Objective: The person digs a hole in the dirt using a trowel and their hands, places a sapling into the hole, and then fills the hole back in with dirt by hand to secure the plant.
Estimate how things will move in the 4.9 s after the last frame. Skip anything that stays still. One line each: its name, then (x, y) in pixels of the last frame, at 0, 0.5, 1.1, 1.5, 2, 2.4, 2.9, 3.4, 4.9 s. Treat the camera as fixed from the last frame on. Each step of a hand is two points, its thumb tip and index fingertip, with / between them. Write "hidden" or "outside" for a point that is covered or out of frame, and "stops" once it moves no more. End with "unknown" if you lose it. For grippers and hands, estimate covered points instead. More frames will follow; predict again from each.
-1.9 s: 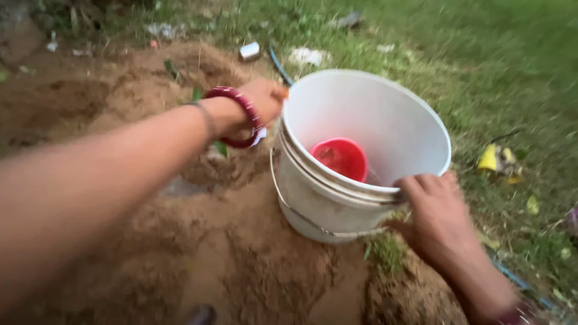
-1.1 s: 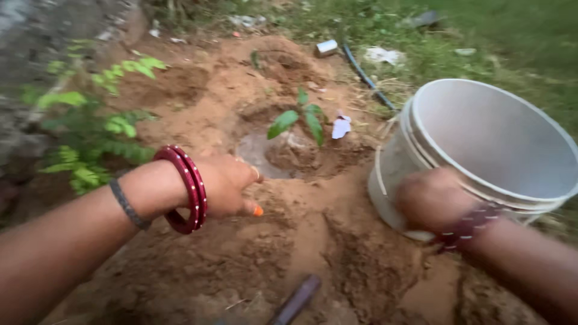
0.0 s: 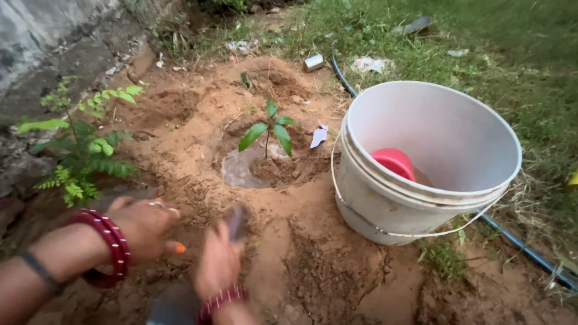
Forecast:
wooden-handled trowel: (201, 275) (212, 113) (220, 115) (272, 179) (296, 183) (306, 197) (310, 199) (317, 202) (302, 215)
left hand: (182, 252)/(174, 226) (166, 87)/(175, 65) (217, 58)/(220, 49) (243, 109)/(248, 101) (282, 132)/(294, 128) (279, 148)/(291, 144) (277, 142)/(289, 142) (252, 140)/(264, 137) (257, 169)/(272, 167)
right hand: (201, 245)/(200, 226) (236, 65)/(232, 33) (244, 75)/(242, 34) (278, 149)/(268, 120) (288, 176)/(279, 159) (295, 188)/(292, 173) (294, 188)/(294, 181) (300, 201)/(298, 189) (292, 186)/(291, 181)

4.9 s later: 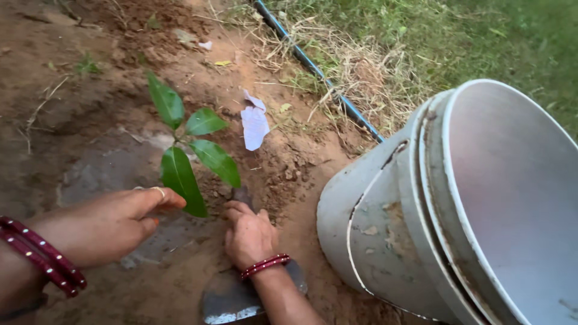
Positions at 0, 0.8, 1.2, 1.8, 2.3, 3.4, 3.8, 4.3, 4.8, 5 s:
wooden-handled trowel: (248, 257) (255, 265) (254, 265) (258, 255) (244, 238) (106, 190) (93, 193) (111, 207) (115, 208) (134, 221)
left hand: (153, 226)/(181, 206) (194, 230)/(209, 216) (208, 231)/(221, 216) (161, 246)/(172, 225) (138, 253)/(137, 228) (27, 236)/outside (24, 239)/outside (22, 237)/outside (32, 236)/outside (34, 232)/outside
right hand: (232, 231)/(224, 218) (247, 251)/(234, 225) (244, 256)/(234, 230) (248, 236)/(253, 207) (242, 205)/(242, 206) (83, 165)/(106, 161) (72, 202)/(90, 195) (79, 212)/(99, 211) (112, 222)/(112, 212) (128, 241)/(127, 221)

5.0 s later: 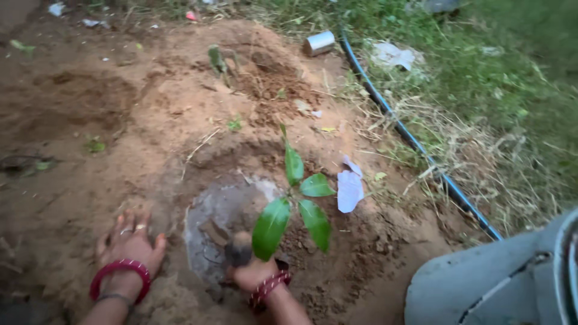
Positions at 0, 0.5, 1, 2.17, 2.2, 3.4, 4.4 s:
wooden-handled trowel: (233, 250) (239, 243) (237, 247) (214, 194) (213, 192) (182, 196) (242, 183)
right hand: (224, 266)/(228, 248) (244, 266)/(240, 237) (246, 265)/(242, 252) (200, 199)/(199, 184) (199, 198)/(199, 184) (181, 215)/(172, 201) (226, 185)/(217, 167)

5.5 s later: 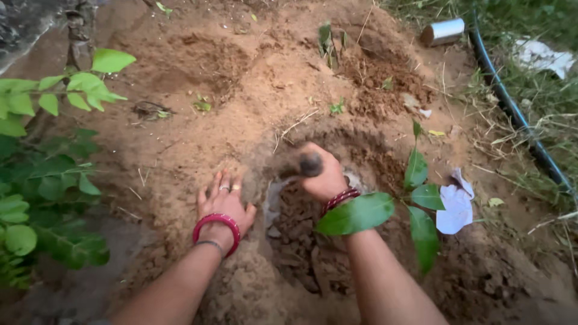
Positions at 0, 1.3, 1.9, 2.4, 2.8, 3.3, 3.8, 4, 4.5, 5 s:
wooden-handled trowel: (298, 168) (310, 165) (314, 149) (305, 163) (314, 155) (334, 163) (347, 171) (324, 152) (307, 180) (293, 190)
right hand: (301, 172)/(297, 162) (309, 119)/(315, 130) (316, 138)/(321, 131) (309, 156)/(312, 150) (317, 154)/(320, 148) (330, 152)/(338, 146) (354, 149)/(365, 145) (331, 153)/(340, 144) (291, 180)/(294, 172) (285, 212)/(282, 199)

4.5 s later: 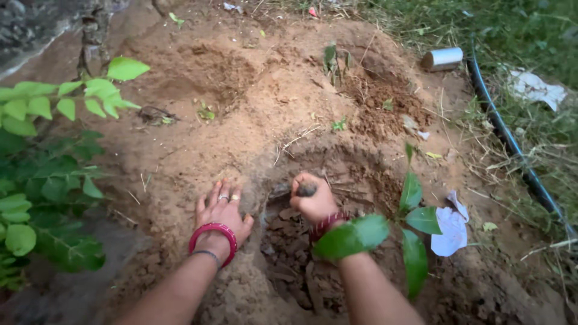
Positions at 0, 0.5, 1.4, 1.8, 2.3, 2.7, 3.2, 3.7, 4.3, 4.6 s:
wooden-handled trowel: (305, 192) (292, 203) (333, 235) (484, 264) (425, 227) (413, 208) (384, 183) (336, 172) (364, 185) (408, 212)
left hand: (249, 218)/(236, 184) (249, 215)/(239, 181) (245, 211)/(236, 182) (246, 211)/(237, 180) (247, 212)/(238, 180) (245, 214)/(252, 182) (257, 217)/(257, 187) stops
right hand: (290, 192)/(293, 184) (283, 224)/(281, 211) (320, 235)/(332, 238) (547, 221)/outside (446, 199)/(470, 206) (409, 193)/(421, 191) (391, 170)/(399, 168) (377, 143)/(354, 150) (361, 162)/(377, 167) (397, 182)/(415, 188)

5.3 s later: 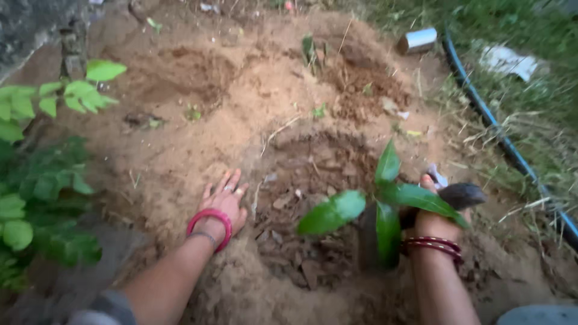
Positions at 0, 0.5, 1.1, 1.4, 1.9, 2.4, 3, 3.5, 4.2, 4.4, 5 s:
wooden-handled trowel: (408, 217) (398, 223) (390, 266) (318, 220) (322, 223) (314, 227) (314, 217) (339, 228) (311, 229) (302, 233) (340, 236)
right hand: (434, 188)/(427, 190) (400, 196)/(404, 205) (382, 251)/(393, 234) (313, 225)/(324, 220) (313, 222)/(324, 212) (308, 222)/(317, 213) (304, 206)/(319, 203) (334, 241)/(342, 231) (301, 229)/(314, 216) (292, 241)/(300, 230) (337, 249)/(338, 234)

